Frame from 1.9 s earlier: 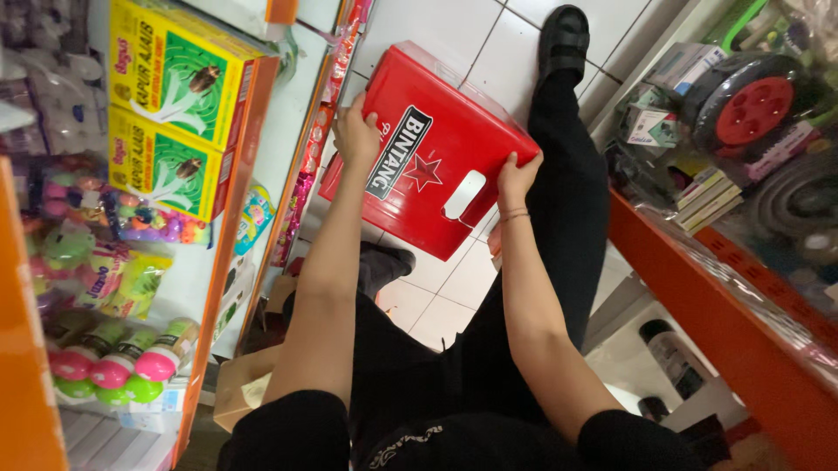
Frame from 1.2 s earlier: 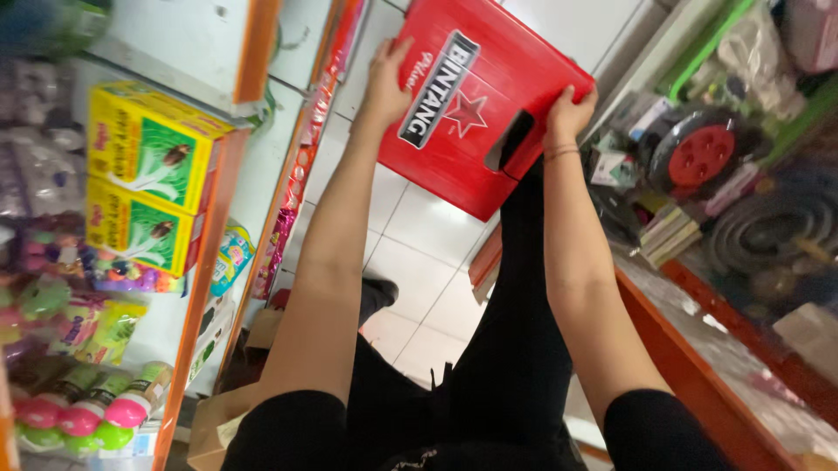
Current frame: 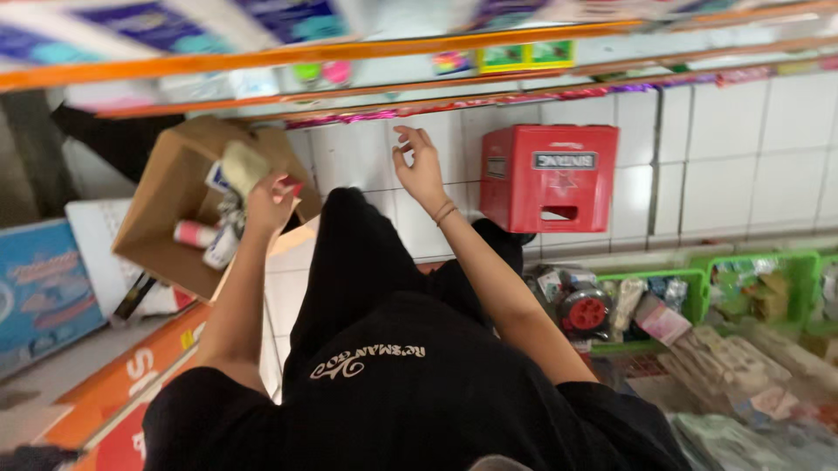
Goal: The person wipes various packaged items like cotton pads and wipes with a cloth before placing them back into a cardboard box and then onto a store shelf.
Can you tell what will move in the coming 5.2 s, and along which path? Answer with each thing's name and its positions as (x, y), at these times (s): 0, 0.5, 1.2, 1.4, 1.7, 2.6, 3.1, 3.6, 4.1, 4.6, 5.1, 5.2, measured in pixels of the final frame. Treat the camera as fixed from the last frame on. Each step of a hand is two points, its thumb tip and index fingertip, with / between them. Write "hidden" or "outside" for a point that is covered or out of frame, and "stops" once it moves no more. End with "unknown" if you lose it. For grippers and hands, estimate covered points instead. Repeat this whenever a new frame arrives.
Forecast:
open cardboard box of supplies: (209, 207) (209, 207) (220, 210) (234, 204) (239, 198) (312, 195) (419, 188) (540, 186) (571, 164) (597, 139) (645, 130) (659, 122)
pale green cloth: (245, 167) (245, 167) (250, 182) (265, 181) (274, 176) (385, 201) (493, 232) (598, 247) (640, 229) (657, 219) (696, 215) (710, 209)
checkered cloth: (232, 209) (232, 209) (232, 217) (244, 213) (250, 211) (321, 224) (419, 226) (531, 219) (578, 193) (609, 176) (656, 166) (668, 160)
large Selection cotton pad pack: (225, 241) (225, 241) (217, 237) (227, 237) (232, 234) (285, 231) (373, 215) (479, 185) (519, 159) (553, 134) (601, 121) (610, 117)
pink and white cotton pad pack: (194, 234) (194, 234) (192, 238) (202, 236) (206, 235) (250, 211) (347, 179) (467, 139) (507, 106) (544, 76) (595, 66) (603, 60)
left hand: (294, 192)/(287, 173) (200, 265)/(190, 253) (197, 277)/(173, 284) (211, 276)/(198, 276) (213, 278)/(204, 273) (238, 276)/(228, 263) (321, 239)/(314, 228) (441, 194)/(439, 181) (483, 147)/(479, 137) (523, 115)/(525, 101) (586, 96)/(581, 85) (597, 90)/(588, 83)
right hand: (393, 145)/(391, 122) (235, 183)/(219, 167) (217, 178)/(210, 150) (224, 177)/(224, 153) (240, 168)/(237, 160) (353, 180)/(360, 170) (480, 207)/(489, 199) (608, 226)/(612, 219) (662, 202)/(670, 202) (688, 193)/(696, 188) (737, 188)/(741, 185) (749, 183)/(753, 180)

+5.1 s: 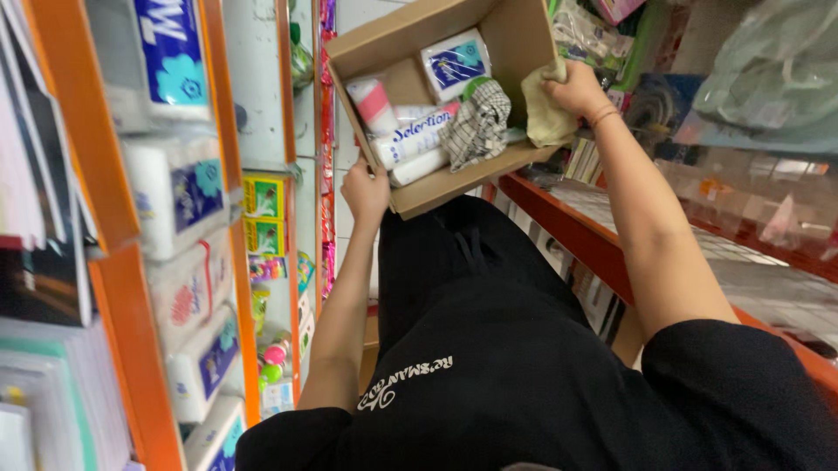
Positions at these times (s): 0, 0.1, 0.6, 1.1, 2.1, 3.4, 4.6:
red Bintang crate: (464, 107) (464, 107) (464, 107) (464, 107) (464, 107) (446, 126) hidden
open cardboard box of supplies: (448, 102) (449, 85) (426, 9) (428, 3) (428, 30) outside outside
pale green cloth: (546, 107) (550, 93) (539, 33) (544, 13) (531, 46) outside outside
checkered cloth: (477, 126) (479, 112) (459, 43) (472, 29) (464, 61) outside outside
large Selection cotton pad pack: (416, 133) (417, 122) (393, 53) (403, 48) (401, 73) outside outside
pink and white cotton pad pack: (373, 106) (373, 94) (349, 22) (358, 23) (358, 44) hidden outside
left hand: (379, 166)/(371, 159) (381, 154)/(373, 151) (352, 94)/(345, 88) (363, 95)/(356, 89) (354, 107)/(348, 101) (422, 66)/(412, 38) (417, 15)/outside
right hand: (540, 80)/(543, 70) (544, 69)/(546, 58) (535, 1)/outside outside (526, 17)/(532, 8) outside outside

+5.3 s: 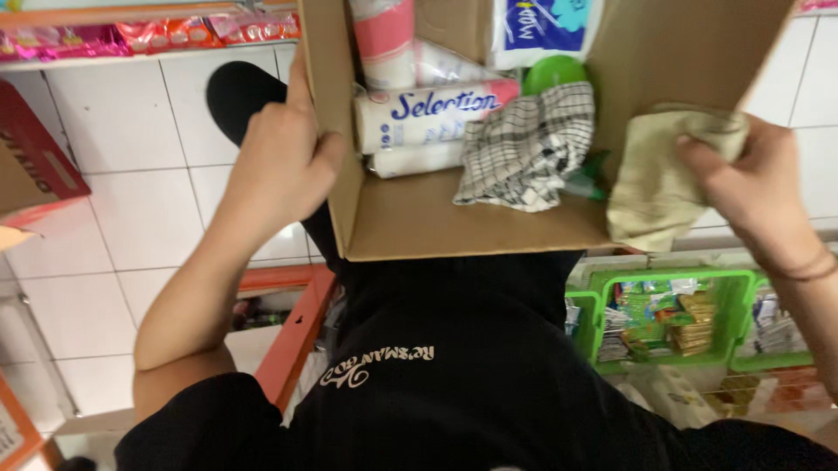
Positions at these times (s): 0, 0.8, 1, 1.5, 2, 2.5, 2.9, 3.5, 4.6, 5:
open cardboard box of supplies: (524, 118) (508, 104) (479, 79) stops
pale green cloth: (665, 173) (758, 146) (651, 110) (241, 101) (267, 92) outside outside (632, 79) (637, 188) (674, 157)
checkered cloth: (526, 148) (499, 150) stops
large Selection cotton pad pack: (432, 113) (416, 121) (416, 121) (416, 105) (418, 85) outside (528, 132) outside outside outside
left hand: (327, 139)/(295, 37) (335, 88)/(300, 9) (491, 193)/(484, 57) (188, 121)/(246, 23) (254, 140)/(257, 80) (462, 66)/outside (693, 29)/outside (567, 115)/(691, 152) (582, 307)/(698, 201) (599, 246)/(746, 211)
right hand: (684, 140)/(680, 131) (785, 109)/(776, 66) (730, 79)/(708, 13) (414, 84)/(393, 36) (429, 121)/(401, 57) (518, 68)/outside (591, 2)/outside outside outside outside

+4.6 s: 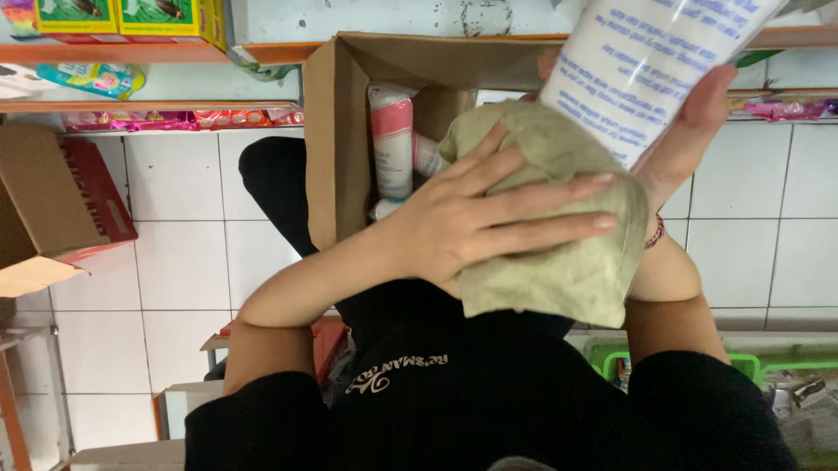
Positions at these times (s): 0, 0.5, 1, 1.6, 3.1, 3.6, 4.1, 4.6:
pale green cloth: (550, 216) (580, 203) (491, 166) (443, 147) stops
checkered cloth: (474, 207) (474, 207) (474, 207) (489, 172) (613, 81) (557, 191) (556, 194) (590, 216)
large Selection cotton pad pack: (642, 79) (661, 57) (677, 191) (706, 189) (588, 136) (832, 63) (783, 52) (683, 66)
left hand: (526, 306)/(589, 224) (547, 274)/(628, 236) unknown
right hand: (730, 88)/(596, 57) (743, 89)/(638, 37) (749, 195)/(649, 160) (776, 196)/(674, 177) (622, 124)/(573, 135) outside/(767, 53) (755, 122)/(698, 51) (622, 179)/(576, 125)

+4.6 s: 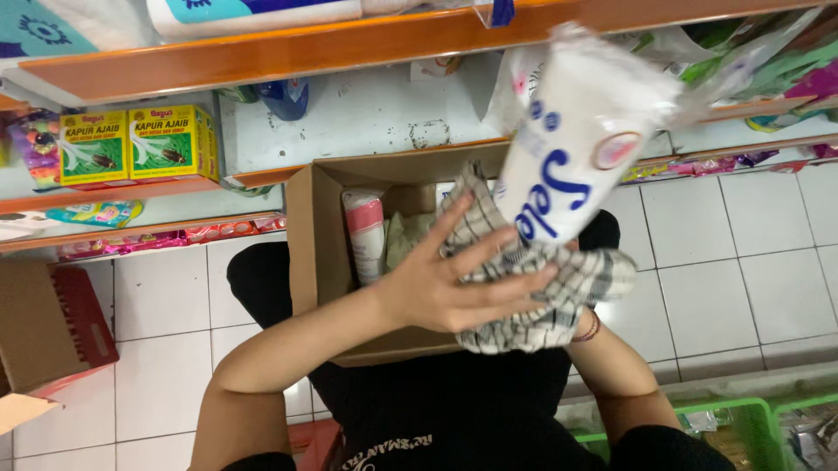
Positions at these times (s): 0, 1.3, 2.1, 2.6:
checkered cloth: (530, 281) (483, 254) (455, 264) (455, 264)
large Selection cotton pad pack: (576, 157) (610, 204) (475, 179) (388, 12)
left hand: (524, 304)/(548, 289) (481, 267)/(485, 225) (378, 196)/(298, 123) (263, 90)/(146, 17)
right hand: (553, 246)/(511, 207) (654, 262)/(564, 223) (749, 182)/(578, 107) (538, 50)/outside

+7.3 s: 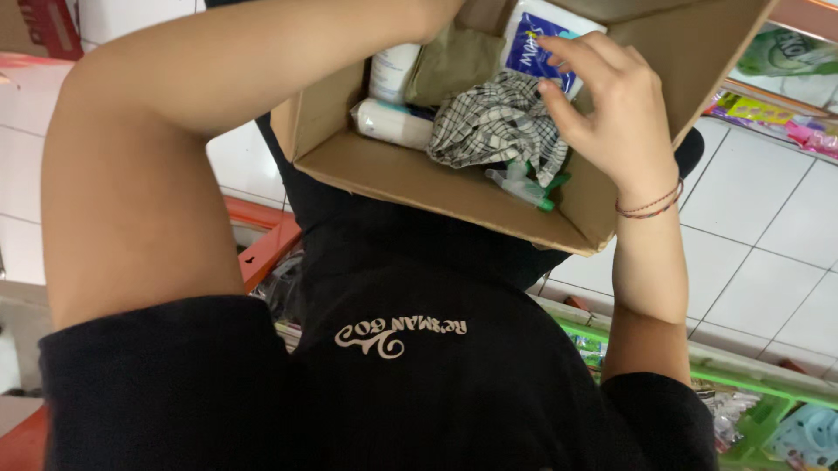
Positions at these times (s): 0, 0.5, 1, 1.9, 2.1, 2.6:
pale green cloth: (453, 65) (453, 65) (453, 65) (499, 58) (679, 7) hidden
pink and white cotton pad pack: (395, 65) (486, 76) (669, 97) (658, 110) (669, 101) (493, 179)
right hand: (552, 87)/(547, 54) (548, 91)/outside (690, 78)/(694, 19) (711, 87)/(658, 40) (712, 102)/(683, 28) (697, 31)/outside

